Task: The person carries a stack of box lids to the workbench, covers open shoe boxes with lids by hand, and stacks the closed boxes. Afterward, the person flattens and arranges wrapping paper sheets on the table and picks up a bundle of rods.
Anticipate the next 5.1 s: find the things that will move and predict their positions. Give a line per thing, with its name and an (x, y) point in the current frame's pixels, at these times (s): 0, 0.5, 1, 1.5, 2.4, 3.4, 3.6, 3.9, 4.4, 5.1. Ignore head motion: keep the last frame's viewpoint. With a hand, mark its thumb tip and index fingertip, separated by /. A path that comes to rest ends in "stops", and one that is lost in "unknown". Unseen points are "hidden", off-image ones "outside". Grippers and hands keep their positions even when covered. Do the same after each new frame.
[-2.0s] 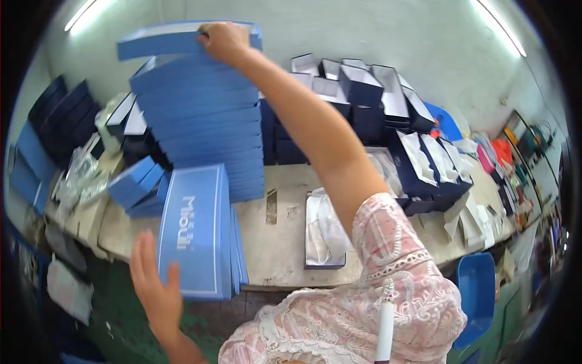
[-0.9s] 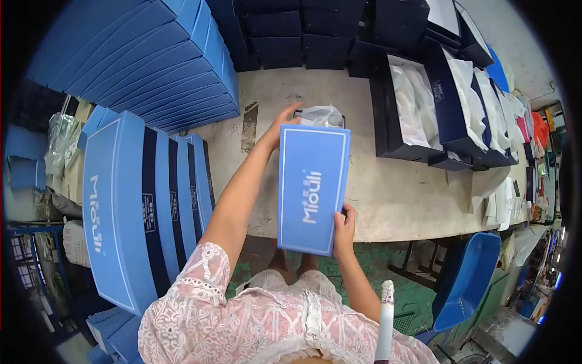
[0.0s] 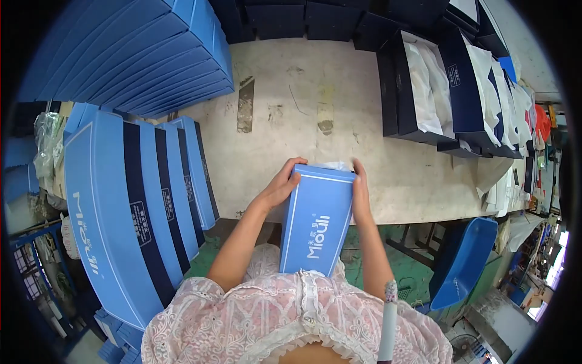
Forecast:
light blue shoe box lid: (318, 220) (318, 219) (321, 215) (318, 219) (313, 212) (310, 235) (273, 253) stops
navy shoe box with wrapped shoes: (323, 169) (320, 162) (313, 158) (304, 158) hidden hidden hidden hidden hidden hidden
navy shoe box with wrapped shoes: (473, 91) (473, 91) (473, 91) (473, 91) (473, 91) (494, 104) (469, 130) (330, 216) (333, 285) hidden
left hand: (302, 173)/(305, 163) (282, 169)/(298, 162) (284, 172)/(299, 156) (300, 180)/(292, 156) (286, 158)/(286, 154) (328, 208)/(327, 179) (300, 123)/(269, 49) unknown
right hand: (353, 180)/(348, 171) (357, 163)/(342, 158) (331, 159)/(336, 163) (304, 152)/(323, 166) (342, 152)/(336, 144) (473, 172)/(480, 164) (443, 225)/(439, 219) (313, 275)/(303, 266) (463, 269)/(498, 245) (374, 202)/(369, 192)

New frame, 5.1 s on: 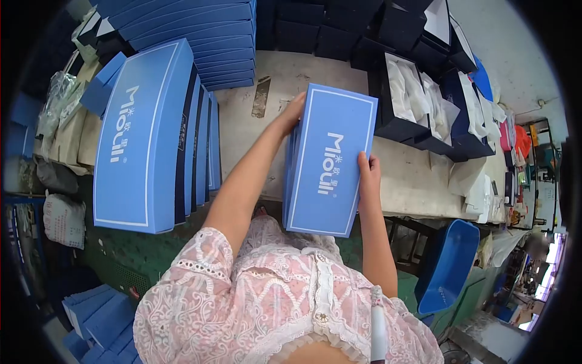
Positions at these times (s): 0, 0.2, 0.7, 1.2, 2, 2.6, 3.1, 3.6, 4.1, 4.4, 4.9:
light blue shoe box lid: (288, 182) (288, 182) (288, 182) (288, 182) (272, 158) (262, 144) (263, 142) stops
light blue shoe box lid: (331, 160) (333, 160) (328, 176) (323, 172) (319, 171) (230, 137) stops
light blue shoe box lid: hidden hidden hidden hidden hidden hidden hidden hidden (433, 26) (383, 125) (345, 140)
navy shoe box with wrapped shoes: (405, 93) (405, 93) (405, 93) (405, 93) (405, 93) (405, 93) (400, 94) (346, 149) (353, 154) (353, 154) hidden
left hand: (311, 93)/(319, 95) (310, 87)/(322, 100) (307, 114)/(306, 120) (299, 110)/(295, 103) (313, 183)/(307, 157) (256, 192)/(248, 167) (100, 42)/outside unknown
right hand: (365, 152)/(361, 154) (362, 151)/(355, 156) (368, 114)/(344, 123) (347, 109)/(344, 109) (334, 179)/(321, 177) (329, 137)/(341, 118) (407, 135)/(409, 131) (347, 201)/(351, 188) (446, 129)/(438, 114) (402, 149)/(389, 151) (362, 160)/(362, 158)

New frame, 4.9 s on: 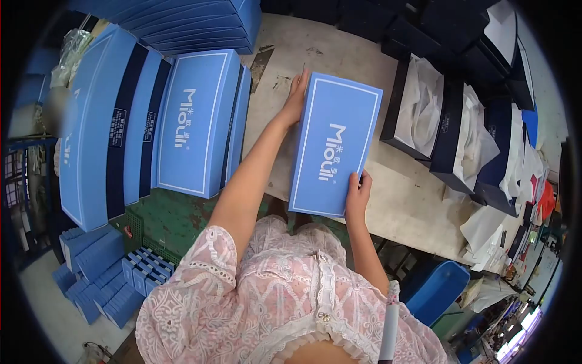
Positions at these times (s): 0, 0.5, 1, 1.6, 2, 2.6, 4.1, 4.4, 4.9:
light blue shoe box lid: (335, 146) (331, 180) (333, 199) (332, 189) (329, 190) (318, 180) (208, 113) (177, 121) (177, 121)
navy shoe box with wrapped shoes: hidden hidden hidden hidden hidden (280, 172) (187, 242) hidden hidden
navy shoe box with wrapped shoes: (416, 107) (416, 107) (416, 107) (416, 107) (415, 106) (383, 137) (377, 139) stops
left hand: (315, 94)/(309, 72) (324, 117)/(329, 114) (326, 141)/(328, 140) (326, 128)/(323, 117) (318, 179)/(301, 160) (315, 194)/(297, 159) (156, 230)/(145, 181) (107, 241)/(74, 221) unknown
right hand: (353, 175)/(357, 170) (343, 202)/(352, 195) (383, 160)/(370, 156) (374, 142)/(378, 135) (403, 154)/(411, 144) (330, 192)/(340, 174) (237, 192)/(249, 145) (201, 189)/(213, 144) (313, 182)/(306, 169)

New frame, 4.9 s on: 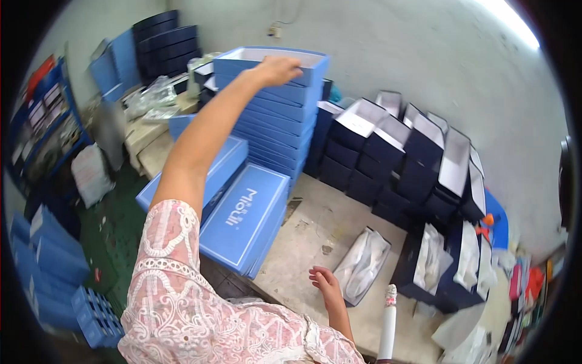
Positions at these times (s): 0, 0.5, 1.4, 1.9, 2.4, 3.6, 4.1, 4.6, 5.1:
light blue shoe box lid: (271, 66) (317, 164) (357, 271) (330, 304) (330, 294) (326, 284) stops
light blue shoe box lid: hidden hidden hidden hidden hidden (274, 73) (260, 33) (441, 164) (403, 288)
navy shoe box with wrapped shoes: (425, 262) (425, 262) (425, 262) (425, 262) (425, 262) (381, 273) (347, 283) stops

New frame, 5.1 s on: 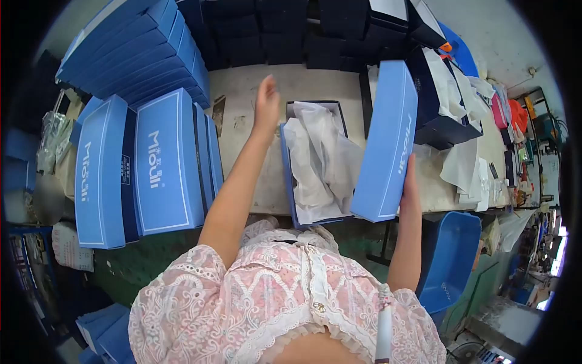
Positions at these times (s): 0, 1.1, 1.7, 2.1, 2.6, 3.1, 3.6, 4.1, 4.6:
light blue shoe box lid: (287, 177) hidden hidden hidden hidden (290, 179) (104, 153) (125, 168) (139, 177)
light blue shoe box lid: (387, 141) (315, 179) (314, 167) (311, 166) (312, 170) (318, 166) (193, 144) (119, 192) (55, 180)
light blue shoe box lid: (111, 20) (111, 20) (111, 20) (111, 20) (111, 20) (111, 20) (111, 20) (111, 20) outside
navy shoe box with wrapped shoes: (320, 164) hidden hidden hidden hidden hidden hidden (156, 243) (84, 233)
left hand: (284, 92)/(278, 78) (287, 118)/(288, 120) (288, 110)/(289, 115) (284, 113)/(276, 109) (321, 184)/(310, 157) (287, 198)/(297, 189) (98, 235)/(138, 184) (61, 246)/(78, 218) (31, 246)/(31, 208)
right hand: (407, 154)/(387, 153) (339, 156)/(342, 148) (341, 107)/(330, 118) (332, 106)/(331, 104) (335, 168)/(325, 167) unknown

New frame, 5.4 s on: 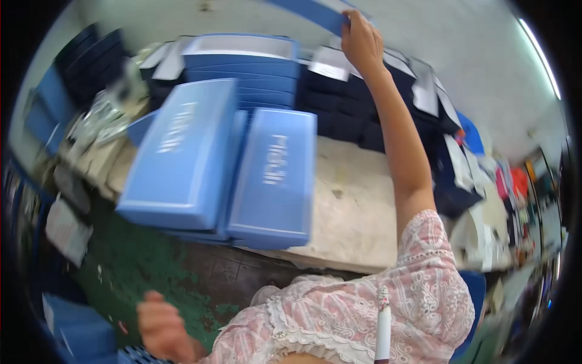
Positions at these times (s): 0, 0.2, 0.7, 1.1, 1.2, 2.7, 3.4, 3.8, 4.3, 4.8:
light blue shoe box lid: (318, 11) (418, 87) (491, 196) (477, 244) (476, 239) (374, 234) (373, 219) (368, 216) (376, 218) (367, 235)
navy shoe box with wrapped shoes: (453, 166) (453, 166) (453, 166) (455, 174) (452, 177) (349, 246) hidden hidden hidden hidden
navy shoe box with wrapped shoes: (414, 181) (414, 181) (414, 181) (414, 181) (414, 181) (414, 181) (414, 181) (414, 181) (414, 180) (380, 202)
left hand: (177, 343)/(170, 321) (328, 334)/(339, 319) (440, 186)/(433, 180) (447, 175)/(443, 163) (442, 179)/(439, 166) (351, 195)/(350, 198) (351, 193)/(349, 194) (347, 190)/(338, 183) (378, 228)/(375, 212) (334, 68)/(338, 60)
right hand: (346, 27)/(349, 20) (449, 92)/(447, 90) (492, 222)/(485, 218) (475, 268)/(467, 263) (474, 263)/(465, 258) (381, 231)/(381, 227) (380, 190)/(375, 195) (372, 188)/(372, 183) (418, 211)/(420, 201) (400, 243)/(396, 241)

